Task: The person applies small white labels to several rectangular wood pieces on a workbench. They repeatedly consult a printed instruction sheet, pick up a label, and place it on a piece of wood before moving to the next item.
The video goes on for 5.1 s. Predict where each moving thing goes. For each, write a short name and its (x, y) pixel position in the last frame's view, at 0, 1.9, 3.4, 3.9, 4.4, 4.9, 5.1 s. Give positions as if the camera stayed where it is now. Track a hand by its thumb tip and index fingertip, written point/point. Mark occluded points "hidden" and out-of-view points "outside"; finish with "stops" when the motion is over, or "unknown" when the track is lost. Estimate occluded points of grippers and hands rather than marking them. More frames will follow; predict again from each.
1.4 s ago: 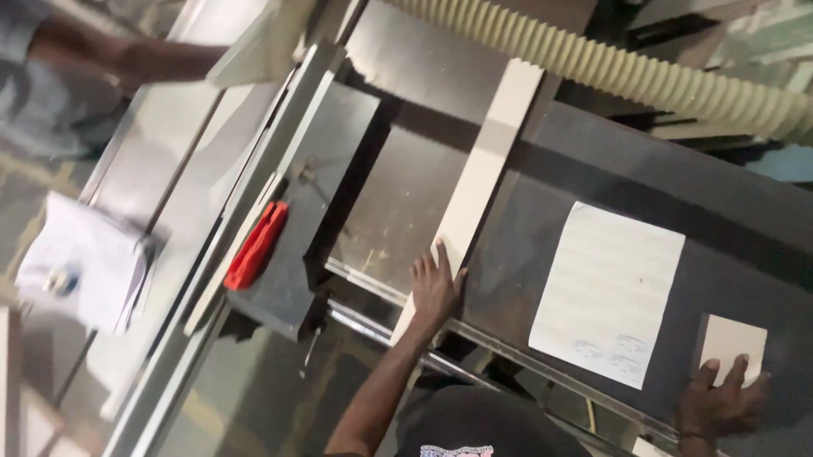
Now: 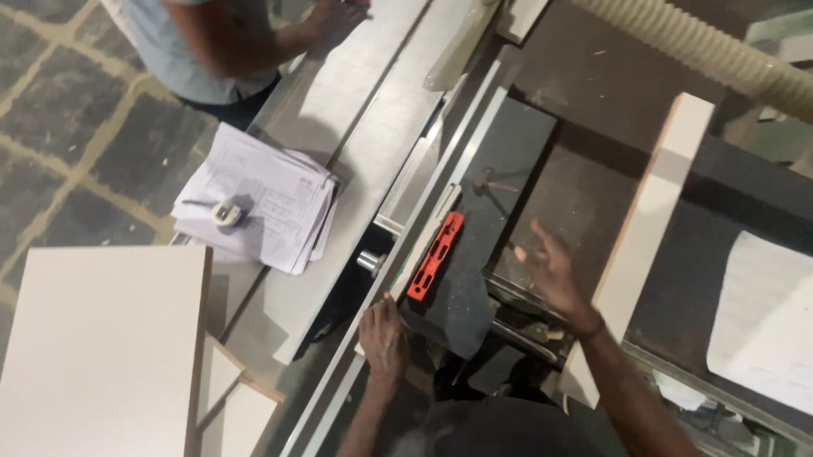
long pale wood strip: (639, 241) (635, 238) (682, 281) stops
nearly empty label sheet: (769, 324) (769, 324) (764, 344) (771, 349) (778, 348) (788, 347) (790, 347)
left hand: (391, 316)/(385, 291) outside (666, 381)/(672, 372) (660, 370)/(668, 368) (668, 369)/(667, 368) (666, 374)/(668, 371) (680, 375)/(680, 373)
right hand: (519, 255)/(532, 221) (577, 297)/(614, 279) outside outside outside (805, 389)/(799, 372) (787, 385)/(788, 372)

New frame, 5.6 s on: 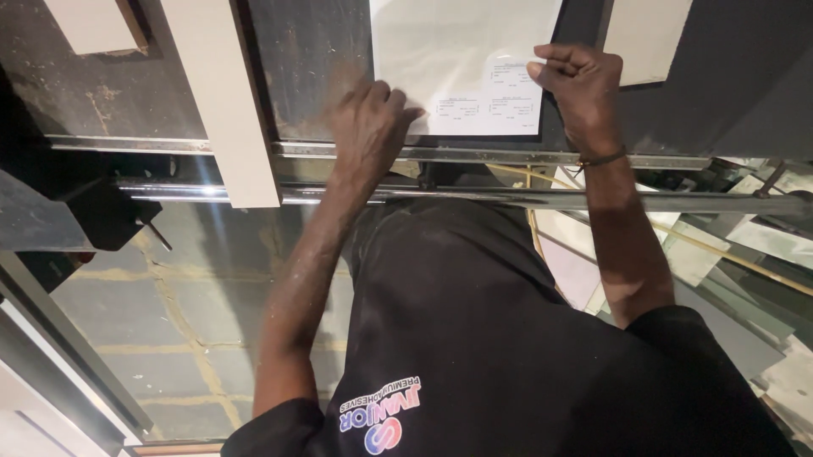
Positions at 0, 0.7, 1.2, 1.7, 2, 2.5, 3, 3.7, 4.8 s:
long pale wood strip: (210, 53) (210, 53) outside outside outside outside outside outside outside
nearly empty label sheet: (462, 51) outside outside outside outside outside outside outside outside
small white label: (513, 71) (512, 121) (148, 90) outside outside outside outside stops
left hand: (425, 116)/(403, 97) (457, 93)/outside (296, 78)/(211, 59) (311, 80)/(235, 63) (315, 103)/(233, 80) (296, 41)/outside (297, 42)/(227, 17) (419, 123)/(430, 105) (337, 26)/(333, 36)
right hand: (532, 68)/(539, 50) (539, 129)/(543, 126) (172, 45)/(162, 36) outside outside outside (243, 6)/outside (632, 122)/(616, 110) (556, 9)/outside

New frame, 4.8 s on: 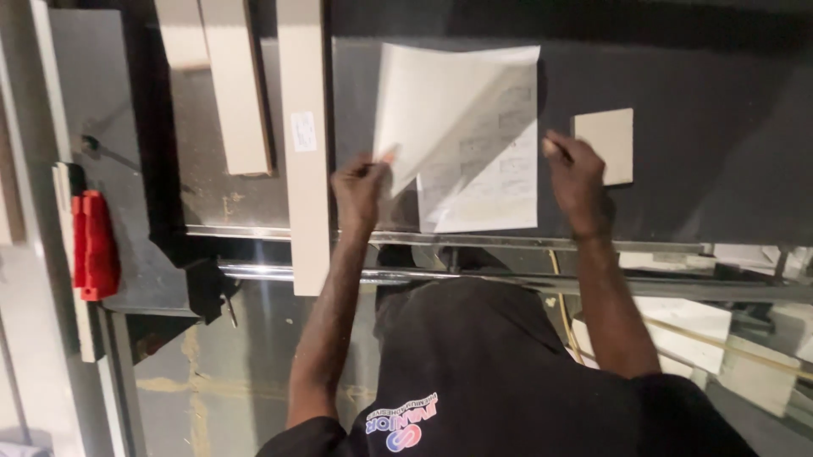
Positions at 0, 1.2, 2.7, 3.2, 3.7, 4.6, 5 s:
small square wood block: (606, 145) hidden (596, 136) (551, 113) (499, 86) hidden hidden
nearly empty label sheet: (438, 108) (426, 139) (390, 159) stops
full printed label sheet: (495, 171) (504, 169) (465, 150) (463, 155) (467, 154) (471, 160) (472, 160)
left hand: (389, 160)/(385, 166) (423, 198)/(440, 201) (442, 250)/(419, 204) (440, 257)/(420, 208) (439, 256)/(421, 208) (439, 252)/(421, 223) (424, 239)/(417, 223)
right hand: (540, 145)/(545, 133) (503, 87)/(506, 63) (561, 162)/(602, 121) unknown

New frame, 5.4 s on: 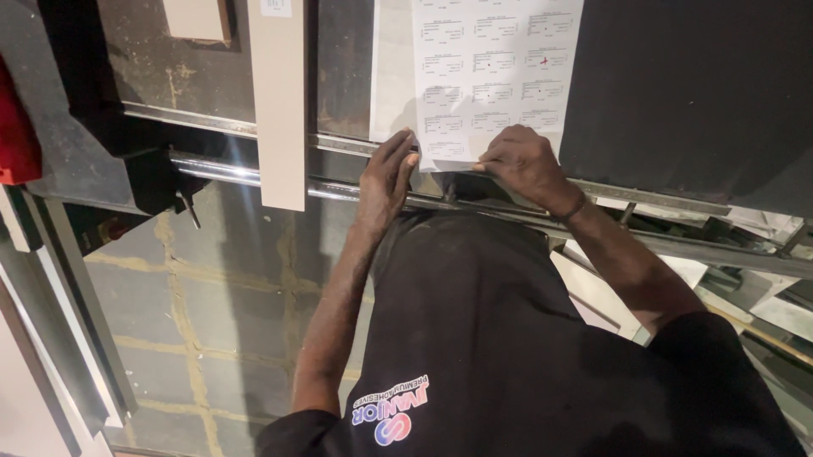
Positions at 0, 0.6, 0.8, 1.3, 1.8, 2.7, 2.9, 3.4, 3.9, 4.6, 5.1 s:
long pale wood strip: (194, 18) (194, 18) (194, 18) (194, 18) (194, 18) (194, 18) (194, 18) (194, 18) outside outside outside
full printed label sheet: (493, 70) (493, 74) (492, 74) (499, 66) (502, 46) (501, 43) (502, 43) (483, 50) stops
small white label: (441, 65) (441, 65) (441, 65) (441, 65) (419, 70) (420, 72) (427, 69) outside (568, 88) (246, 65) outside
left hand: (414, 157)/(410, 138) (411, 159)/(409, 142) (411, 158)/(409, 142) (439, 113)/(433, 93) (445, 105)/(438, 77) (453, 97)/(446, 71) (453, 98)/(447, 72) outside outside (337, 83)/(278, 64) (348, 88)/(264, 70)
right hand: (479, 166)/(484, 159) (479, 167)/(480, 162) (481, 167)/(483, 162) (486, 157)/(486, 152) (442, 89)/(442, 69) (441, 70)/(443, 67) (451, 61)/(451, 61) outside (602, 77)/(600, 73) (260, 33)/(264, 28) outside

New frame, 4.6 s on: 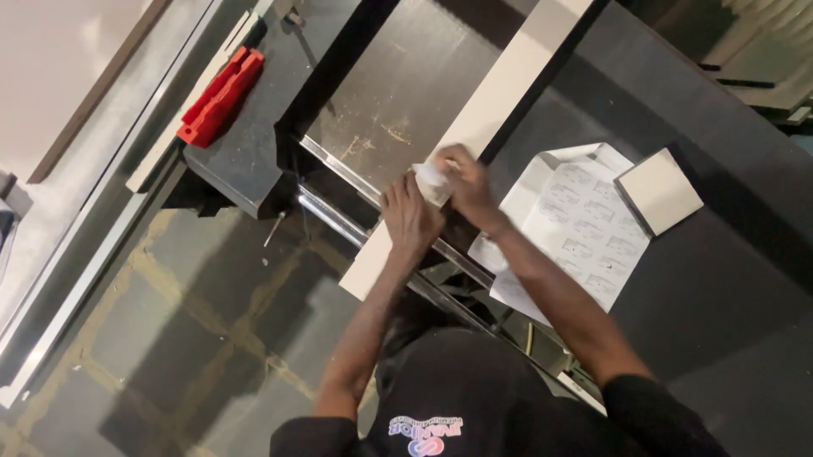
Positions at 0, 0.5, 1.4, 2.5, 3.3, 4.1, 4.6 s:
long pale wood strip: (467, 142) (472, 136) (477, 130) (422, 182) stops
long pale wood strip: hidden hidden (382, 113) (341, 156) (350, 163) (370, 161) (379, 163)
full printed label sheet: (578, 241) (578, 241) (578, 241) (568, 261) (572, 270) (573, 277) (576, 278)
small white label: (431, 176) (468, 31) (457, 156) stops
left hand: (440, 206)/(410, 174) (455, 216)/(405, 174) (426, 254)/(401, 240) (330, 197)/(315, 169) (338, 191)/(322, 165) (345, 192)/(330, 163) (351, 195)/(332, 165)
right hand: (437, 160)/(435, 156) (470, 9)/(471, 9) (438, 238)/(429, 200) (512, 330)/(524, 308) (520, 326)/(525, 311) stops

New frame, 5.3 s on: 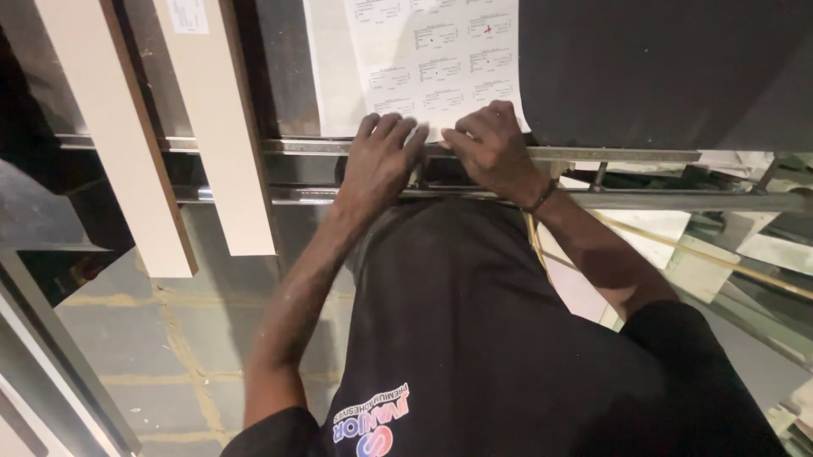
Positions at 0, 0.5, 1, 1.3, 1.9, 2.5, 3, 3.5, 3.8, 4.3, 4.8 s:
long pale wood strip: (108, 95) (108, 95) (108, 95) (108, 95) (108, 95) (108, 95) (108, 95) (108, 95) (108, 95) (81, 23) (50, 12)
full printed label sheet: (438, 53) (435, 25) (429, 9) (436, 19) (444, 31) (446, 35) (446, 37) (429, 14) (389, 32) stops
small white label: outside outside outside outside outside (497, 2) (500, 6) (521, 84) (384, 81) outside hidden
left hand: (418, 154)/(419, 125) (395, 138)/(401, 123) (415, 134)/(401, 129) (426, 142)/(410, 135) (463, 80)/outside (466, 77)/outside (469, 75)/outside (463, 71)/outside (177, 78)/(123, 66) (172, 152)/(83, 148) (171, 150)/(76, 148)
right hand: (452, 145)/(449, 135) (522, 21)/(524, 2) outside (518, 7)/outside (507, 10)/outside (503, 10)/outside (508, 11)/(515, 4) (525, 55)/(538, 47) (390, 56)/(392, 45) outside unknown

